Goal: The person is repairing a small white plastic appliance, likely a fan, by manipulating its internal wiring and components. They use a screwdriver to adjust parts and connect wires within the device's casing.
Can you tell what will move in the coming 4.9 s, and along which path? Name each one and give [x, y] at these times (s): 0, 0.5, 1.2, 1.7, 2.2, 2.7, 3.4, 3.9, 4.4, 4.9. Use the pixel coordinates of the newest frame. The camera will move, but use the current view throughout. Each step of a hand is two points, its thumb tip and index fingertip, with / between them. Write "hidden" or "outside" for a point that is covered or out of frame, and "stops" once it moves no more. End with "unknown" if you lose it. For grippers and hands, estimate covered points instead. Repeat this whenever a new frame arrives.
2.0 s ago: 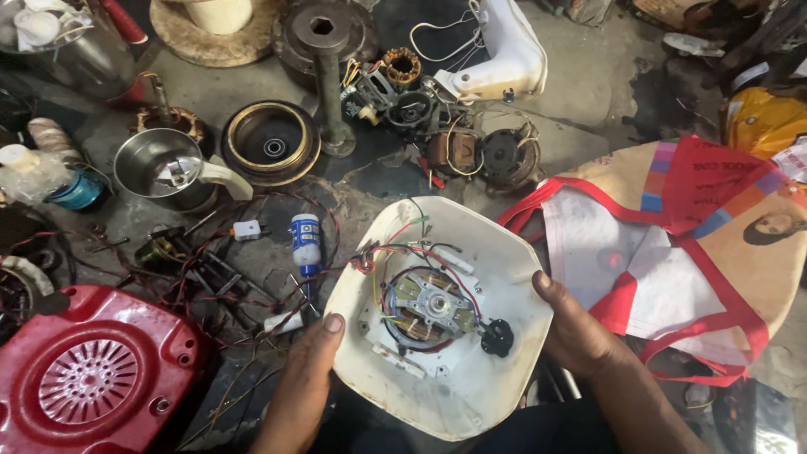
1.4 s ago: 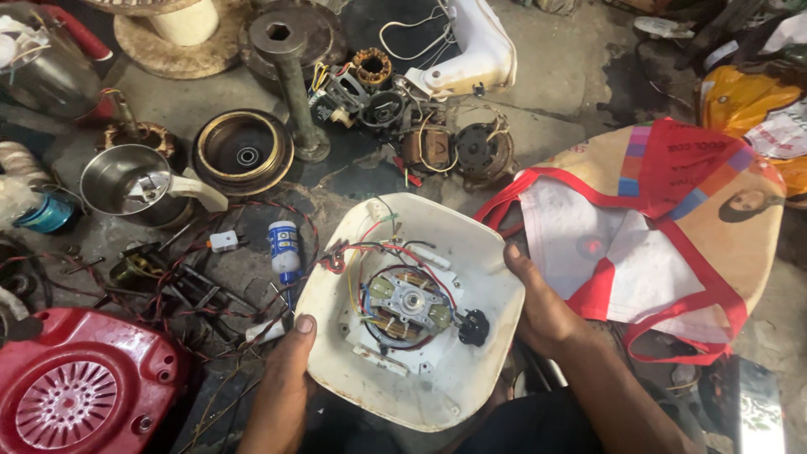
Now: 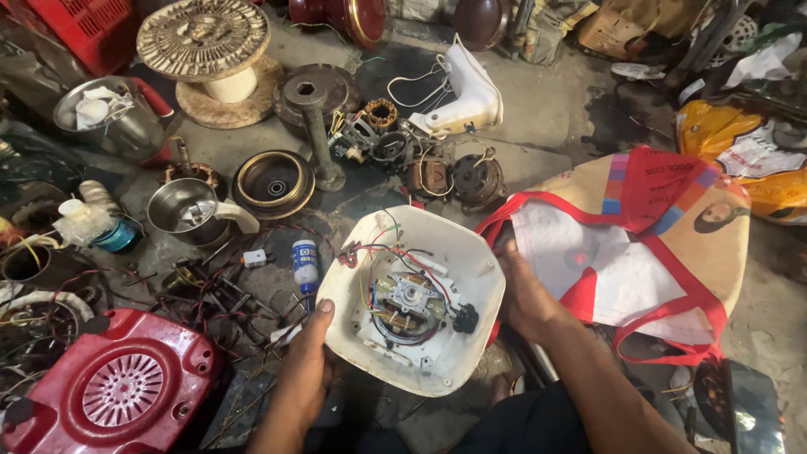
white plastic appliance housing with motor and wires: [411, 300] [413, 304] [413, 303] [411, 301] [413, 305] [415, 304] [415, 306] [414, 305] [404, 301] [352, 317]
long screwdriver with green handle and yellow shaft: hidden hidden [634, 163] [674, 264] [587, 278] [582, 279] [539, 244] [534, 217] [516, 230] [461, 211]
left hand: [326, 310]/[349, 311] [327, 312]/[349, 309] [325, 314]/[347, 315] [322, 311]/[344, 311] [326, 314]/[349, 313] [326, 313]/[349, 313] [321, 312]/[344, 307] [324, 311]/[346, 307] [309, 307]/[339, 305] [288, 307]/[309, 291]
right hand: [513, 248]/[469, 261] [489, 303]/[497, 283] [619, 233]/[617, 230] [656, 262]/[682, 230] [517, 284]/[528, 263] [509, 283]/[521, 267] [496, 271]/[501, 252] [490, 252]/[498, 239] [485, 260]/[492, 238] [484, 259]/[477, 226]

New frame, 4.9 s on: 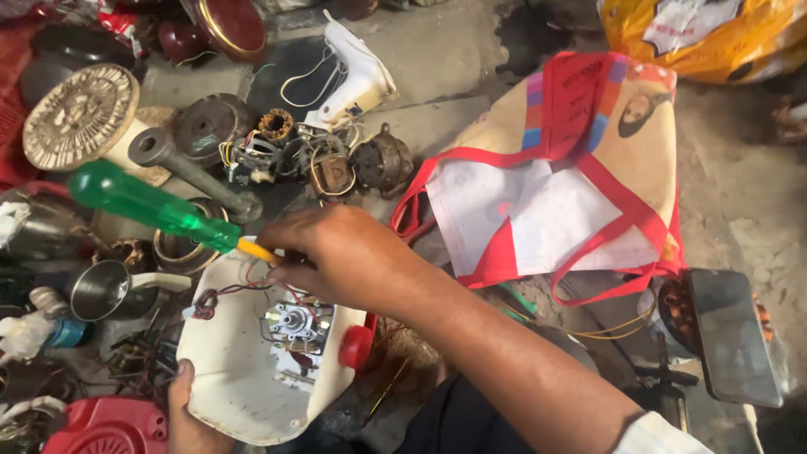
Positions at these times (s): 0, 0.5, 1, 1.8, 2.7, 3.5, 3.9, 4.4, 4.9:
long screwdriver with green handle and yellow shaft: [231, 241] [231, 238] [241, 231] [287, 239] [247, 234] [261, 241] [276, 227] [259, 220] [275, 206]
left hand: [184, 361]/[221, 332] [181, 361]/[214, 335] [175, 364]/[202, 332] [183, 367]/[214, 335] [162, 372]/[191, 343] [162, 373]/[194, 346] [157, 384]/[190, 358] unknown
right hand: [279, 279]/[264, 247] [287, 283]/[259, 246] [294, 272]/[273, 242] [311, 279]/[303, 240] [291, 277]/[263, 237] [303, 281]/[276, 242] [315, 272]/[299, 230] [307, 268]/[286, 237] [312, 253]/[293, 216]

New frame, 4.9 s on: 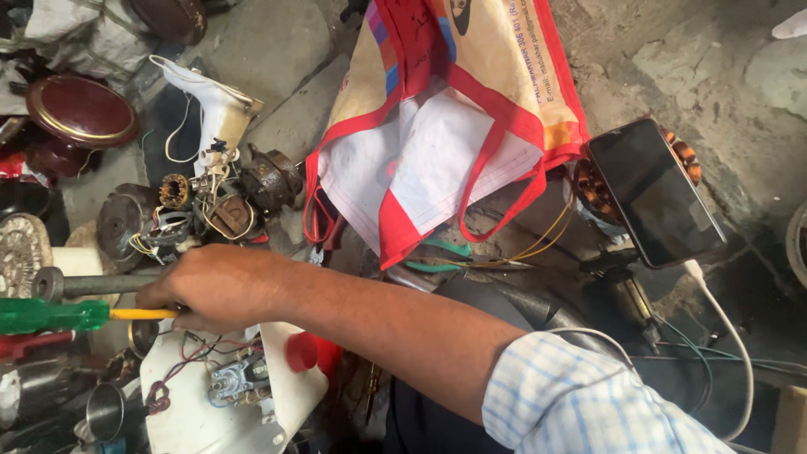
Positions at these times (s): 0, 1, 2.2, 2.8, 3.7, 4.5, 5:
white plastic appliance housing with motor and wires: hidden [283, 338] [248, 355] [247, 357] [251, 358] [296, 326] [278, 337]
long screwdriver with green handle and yellow shaft: [106, 314] [17, 348] [57, 372] [88, 179] [304, 278] [297, 300] [290, 317]
right hand: [180, 329]/[139, 308] [180, 311]/[163, 285] [189, 321]/[167, 296] [211, 186]/[250, 177] [319, 236]/[327, 245] [330, 244]/[329, 239] [280, 249]/[304, 257]

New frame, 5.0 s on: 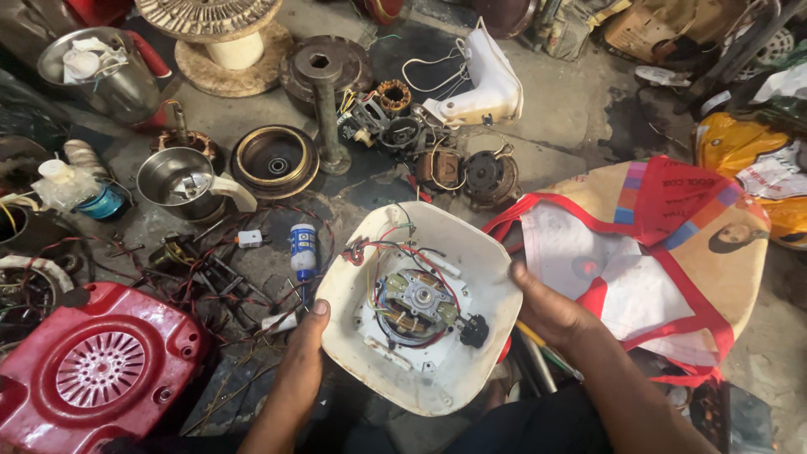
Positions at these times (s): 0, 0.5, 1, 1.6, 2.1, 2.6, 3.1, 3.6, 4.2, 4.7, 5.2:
long screwdriver with green handle and yellow shaft: [530, 333] [530, 333] [530, 333] [530, 333] [530, 333] [530, 333] [530, 333] [530, 333] [536, 310] [696, 144] [599, 195]
left hand: [320, 308]/[342, 308] [321, 304]/[343, 302] [322, 309]/[340, 305] [323, 307]/[337, 299] [323, 306]/[336, 301] [324, 305]/[345, 297] [331, 303]/[352, 294] [331, 301]/[356, 289] [330, 301]/[351, 291] [330, 302]/[352, 295] [332, 303]/[356, 307]
right hand: [517, 263]/[479, 272] [507, 269]/[476, 272] [508, 265]/[477, 275] [508, 268]/[480, 277] [505, 265]/[485, 272] [509, 262]/[481, 272] [514, 260]/[481, 266] [510, 263]/[479, 268] [518, 265]/[497, 270] [671, 246]/[657, 232] [537, 244]/[547, 214]

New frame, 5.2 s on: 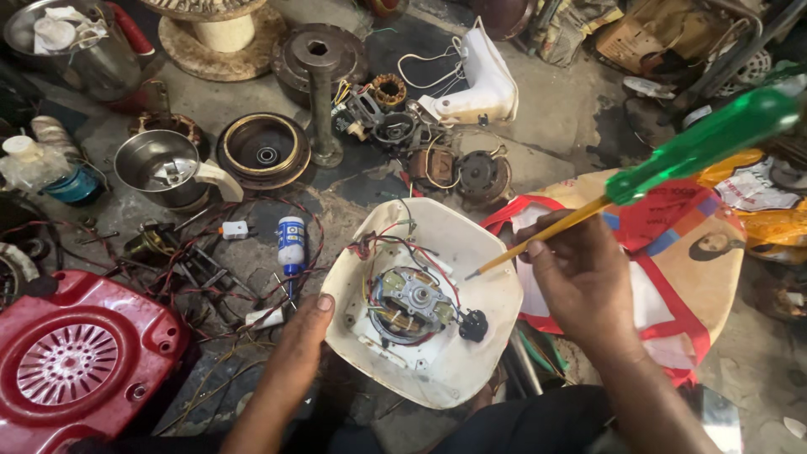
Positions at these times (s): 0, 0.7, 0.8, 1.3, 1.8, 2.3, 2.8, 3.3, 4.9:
white plastic appliance housing with motor and wires: [421, 301] [419, 299] [418, 299] [420, 301] [420, 299] [422, 299] [422, 299] [421, 299] [416, 266]
long screwdriver with green handle and yellow shaft: [612, 199] [565, 205] [566, 205] [562, 213] [552, 204] [550, 217] [561, 218] [563, 222] [543, 240]
left hand: [322, 299]/[344, 303] [323, 298]/[346, 301] [323, 299]/[345, 300] [322, 301]/[344, 295] [321, 299]/[343, 291] [324, 297]/[346, 294] [324, 297]/[347, 293] [324, 297]/[345, 292] [385, 261]/[394, 260]
right hand: [537, 245]/[548, 216] [508, 251]/[516, 230] [509, 251]/[517, 230] [515, 259]/[507, 239] [497, 247]/[507, 230] [493, 253]/[503, 242] [505, 251]/[501, 238] [504, 260]/[509, 251] [500, 270]/[504, 255]

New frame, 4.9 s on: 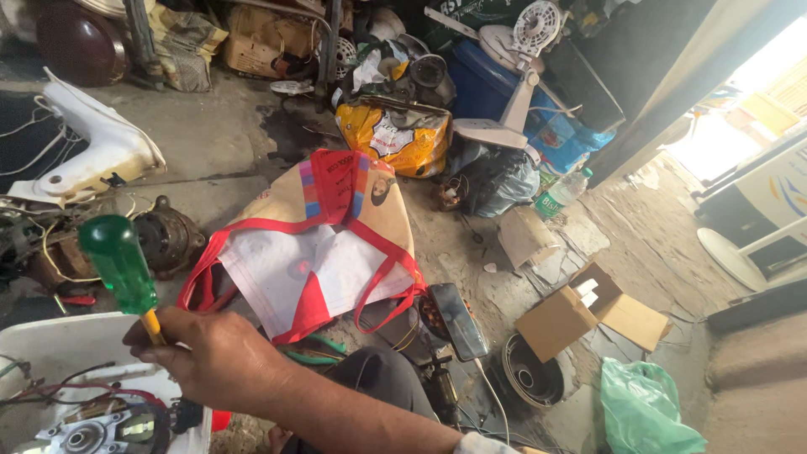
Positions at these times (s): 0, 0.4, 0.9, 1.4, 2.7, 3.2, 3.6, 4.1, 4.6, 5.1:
white plastic appliance housing with motor and wires: [95, 404] [137, 413] [103, 444] stops
long screwdriver with green handle and yellow shaft: [145, 309] [234, 244] [315, 253] [393, 271] [443, 304] [405, 412] [399, 422] [375, 417] [387, 410] [385, 411]
left hand: [65, 422]/[95, 405] outside outside outside outside outside outside outside outside outside
right hand: [147, 356]/[148, 337] [224, 314]/[231, 312] [334, 280]/[339, 272] [345, 278]/[345, 268] [394, 311]/[394, 309] outside/[319, 450] outside outside outside/[308, 441] outside/[305, 448]

